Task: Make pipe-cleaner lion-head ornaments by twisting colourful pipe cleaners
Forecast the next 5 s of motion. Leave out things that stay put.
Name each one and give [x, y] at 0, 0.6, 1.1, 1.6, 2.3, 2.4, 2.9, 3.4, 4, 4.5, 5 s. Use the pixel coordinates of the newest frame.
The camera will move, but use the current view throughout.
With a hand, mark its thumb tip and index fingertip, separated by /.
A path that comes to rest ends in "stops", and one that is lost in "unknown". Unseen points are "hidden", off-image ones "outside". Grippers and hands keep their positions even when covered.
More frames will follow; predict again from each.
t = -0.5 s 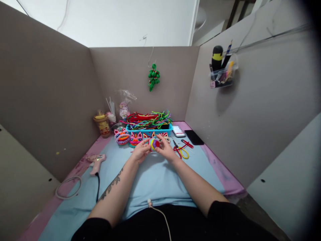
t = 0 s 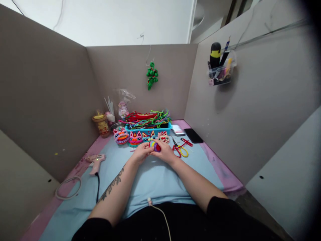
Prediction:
multicoloured pipe-cleaner ball: [155, 146] [155, 149] [155, 149] [155, 148] [157, 150] [157, 150] [156, 151] [158, 153] [157, 152] [165, 156] [161, 148]
left hand: [155, 148]/[155, 147] [154, 146]/[156, 146] [154, 146]/[155, 146] [152, 142]/[154, 144] [148, 142]/[148, 142] [153, 145]/[154, 144] [152, 146]/[150, 144] [151, 144]/[149, 144] [143, 141]/[144, 142] [150, 144]/[151, 144] [163, 153]/[162, 141]
right hand: [151, 153]/[152, 140] [150, 157]/[150, 141] [150, 160]/[149, 141] [150, 156]/[151, 139] [156, 146]/[154, 145] [158, 143]/[155, 142] [156, 155]/[151, 147] [158, 157]/[153, 149] [154, 156]/[149, 148] [170, 171]/[165, 153] [165, 154]/[162, 144]

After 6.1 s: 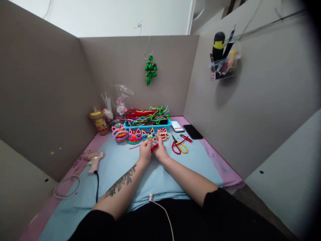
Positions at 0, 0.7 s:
right hand: [150, 146]/[155, 135] [151, 147]/[152, 144]

